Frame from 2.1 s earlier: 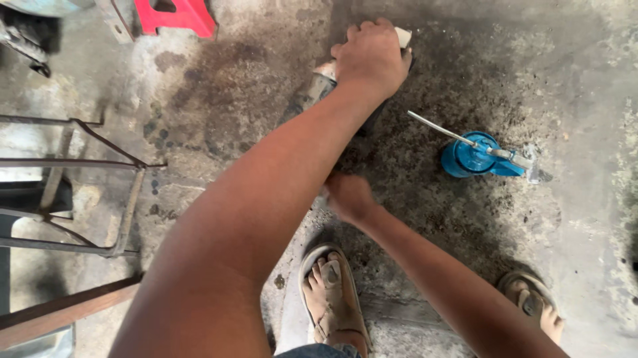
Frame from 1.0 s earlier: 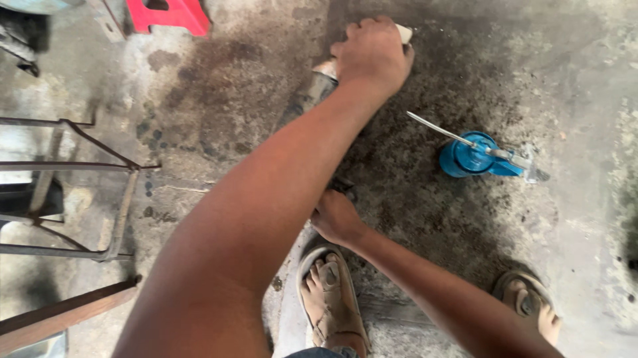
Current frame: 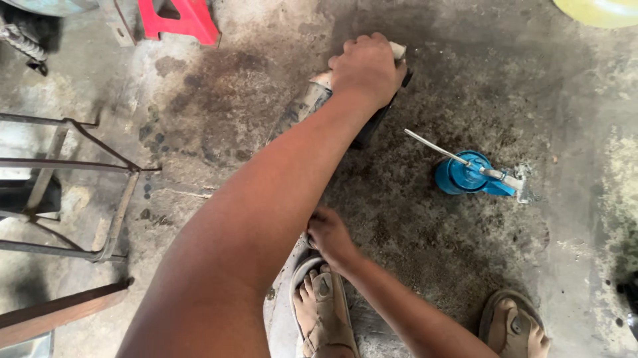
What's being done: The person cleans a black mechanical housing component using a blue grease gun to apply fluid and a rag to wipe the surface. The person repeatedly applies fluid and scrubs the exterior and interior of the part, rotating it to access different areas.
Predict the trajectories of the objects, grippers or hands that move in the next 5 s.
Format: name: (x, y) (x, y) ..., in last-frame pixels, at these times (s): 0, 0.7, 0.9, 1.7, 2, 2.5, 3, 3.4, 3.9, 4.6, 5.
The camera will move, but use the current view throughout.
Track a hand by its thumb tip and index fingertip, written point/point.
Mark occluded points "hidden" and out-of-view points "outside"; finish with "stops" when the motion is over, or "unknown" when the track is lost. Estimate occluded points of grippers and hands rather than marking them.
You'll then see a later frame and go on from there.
black plastic fan housing: (334, 114) (340, 131) (352, 137) (384, 164) (365, 169) (364, 189) (365, 184) stops
dark grey rag: (311, 234) (336, 205) (337, 206) (353, 222) (366, 216) (387, 205) (408, 194) (410, 184) (412, 190) (405, 199) (416, 191)
left hand: (401, 66)/(375, 51) (422, 84)/(404, 62) (436, 91)/(422, 75) (454, 114)/(436, 105) (458, 121)/(433, 109) (476, 141)/(447, 125) (474, 137)/(447, 124) (472, 138)/(445, 124) (477, 138)/(450, 123) (472, 132)/(445, 121) (480, 132)/(450, 123)
right hand: (307, 223)/(302, 228) (354, 179)/(341, 170) (358, 179)/(353, 178) (362, 192)/(361, 174) (373, 188)/(378, 174) (398, 175)/(408, 161) (415, 181)/(415, 163) (419, 159)/(433, 149) (411, 173)/(416, 166) (399, 184)/(406, 168) (429, 163)/(432, 155)

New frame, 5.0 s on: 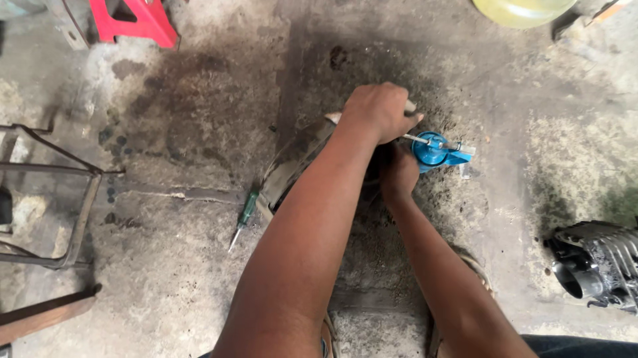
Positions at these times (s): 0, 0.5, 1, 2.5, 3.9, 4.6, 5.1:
black plastic fan housing: (331, 167) (333, 161) (334, 167) (332, 162) (329, 160) (331, 157) (329, 145)
dark grey rag: (374, 179) (374, 174) hidden (362, 184) (368, 174) (371, 161) (366, 190)
left hand: (420, 119)/(396, 113) (419, 118)/(397, 113) (422, 117)/(405, 109) (425, 115)/(407, 107) (417, 110)/(407, 97) (414, 106)/(404, 94) (416, 101)/(402, 91)
right hand: (383, 153)/(385, 146) (368, 156)/(372, 150) (352, 181)/(357, 180) (368, 165)/(370, 155) (365, 156)/(369, 146) (359, 151)/(367, 148) (345, 150)/(351, 160)

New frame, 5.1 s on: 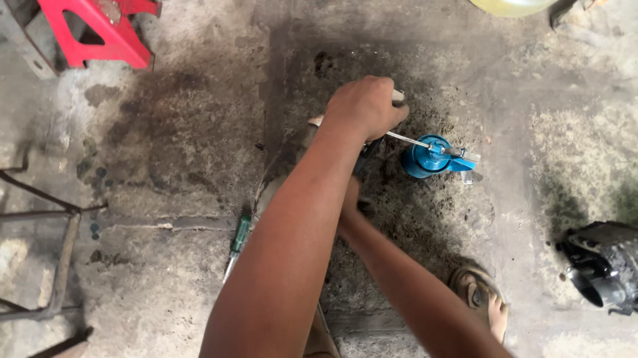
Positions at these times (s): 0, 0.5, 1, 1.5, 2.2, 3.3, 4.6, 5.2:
black plastic fan housing: (317, 167) (318, 171) (321, 169) (322, 176) (313, 73) (312, 99) (320, 143) (311, 130)
blue pump oil can: (430, 157) (430, 157) (430, 157) (430, 157) (430, 157) (426, 164) (399, 183) (424, 168)
dark grey rag: (363, 205) (359, 201) (354, 197) (350, 193) (358, 250) stops
left hand: (404, 113)/(388, 103) (403, 111)/(390, 100) (402, 110)/(386, 101) (366, 103)/(346, 100) outside (321, 14)/outside (376, 40)/(347, 27) (350, 33)/(329, 29)
right hand: (338, 164)/(345, 174) (344, 165)/(351, 172) (330, 171)/(339, 175) (349, 174)/(345, 171) (521, 141)/(505, 147) (463, 155)/(458, 175) (424, 156)/(432, 185) (473, 152)/(460, 172)

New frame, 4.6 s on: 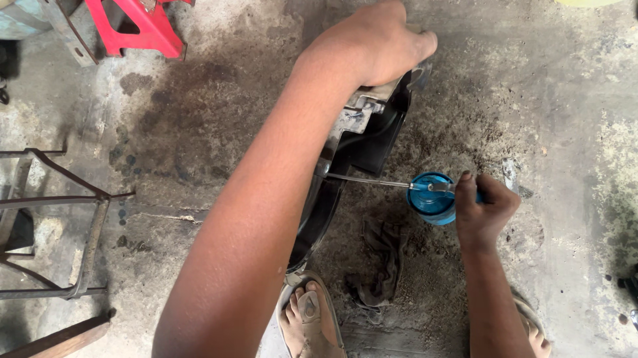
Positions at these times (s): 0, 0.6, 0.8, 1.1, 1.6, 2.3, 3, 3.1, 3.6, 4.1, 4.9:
black plastic fan housing: (351, 149) (342, 135) (343, 123) (343, 128) (356, 135) (337, 155) (361, 155) stops
blue pump oil can: (435, 198) (465, 184) (484, 159) (503, 171) stops
left hand: (426, 39)/(394, 22) (397, 30)/(373, 24) (385, 28)/(367, 23) (386, 33)/(368, 30) (385, 25)/(361, 21) (320, 81)/(280, 47) (387, 81)/(351, 64) (389, 82)/(352, 66) (395, 82)/(356, 71) stops
right hand: (467, 172)/(473, 205) (528, 172)/(508, 193) (543, 166)/(520, 179) (550, 184)/(561, 181) (592, 198)/(591, 192) outside (371, 193)/(362, 143) (368, 193)/(360, 144) (364, 192)/(363, 141) (355, 178)/(366, 124) (364, 160)/(362, 133)

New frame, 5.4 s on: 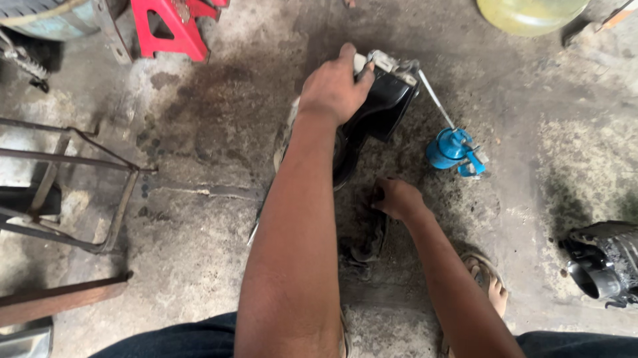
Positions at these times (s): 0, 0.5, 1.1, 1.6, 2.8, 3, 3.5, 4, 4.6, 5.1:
black plastic fan housing: (354, 121) (355, 117) (357, 119) (355, 114) (357, 117) (354, 117) (353, 116) (356, 118) (357, 119) (348, 180)
dark grey rag: (368, 227) (412, 170) (497, 136) (440, 171) (413, 181) (401, 173) (404, 173) (360, 154) (400, 169) (420, 195)
left hand: (368, 69)/(349, 59) (370, 64)/(351, 59) (372, 61)/(349, 55) (376, 57)/(352, 54) (376, 60)/(357, 57) (372, 62)/(355, 61) (371, 64)/(352, 51) (379, 62)/(358, 50) (389, 68)/(364, 55) (325, 106)/(311, 110)
right hand: (376, 205)/(378, 185) (429, 145)/(426, 125) (508, 96)/(521, 75) (442, 137)/(453, 126) (396, 169)/(409, 158) (391, 163)/(405, 159) (358, 142)/(358, 132) (370, 155)/(354, 142) (359, 144)/(357, 139) (367, 173)/(367, 168)

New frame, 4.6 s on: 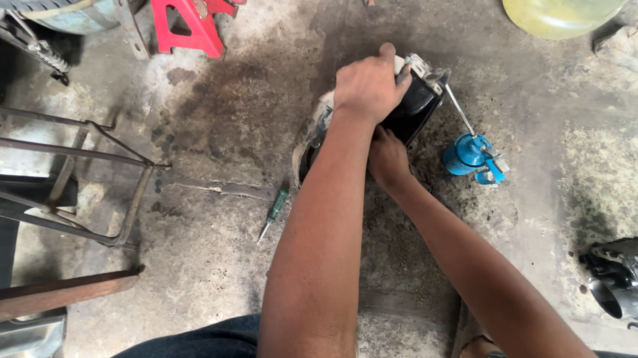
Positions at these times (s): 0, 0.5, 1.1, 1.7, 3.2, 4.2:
black plastic fan housing: (371, 124) (358, 185) (363, 163) (380, 155) (351, 125) (389, 123)
dark grey rag: (414, 177) (431, 204) (405, 174) (391, 165) (545, 156) (438, 183)
left hand: (408, 73)/(382, 58) (338, 109)/(323, 112) (311, 104)/(308, 116) (337, 123)/(312, 123) (322, 88)/(308, 98) (377, 84)/(361, 74)
right hand: (371, 148)/(368, 143) (377, 178)/(377, 172) (383, 158)/(382, 153) (349, 181)/(346, 170) outside (389, 166)/(389, 156)

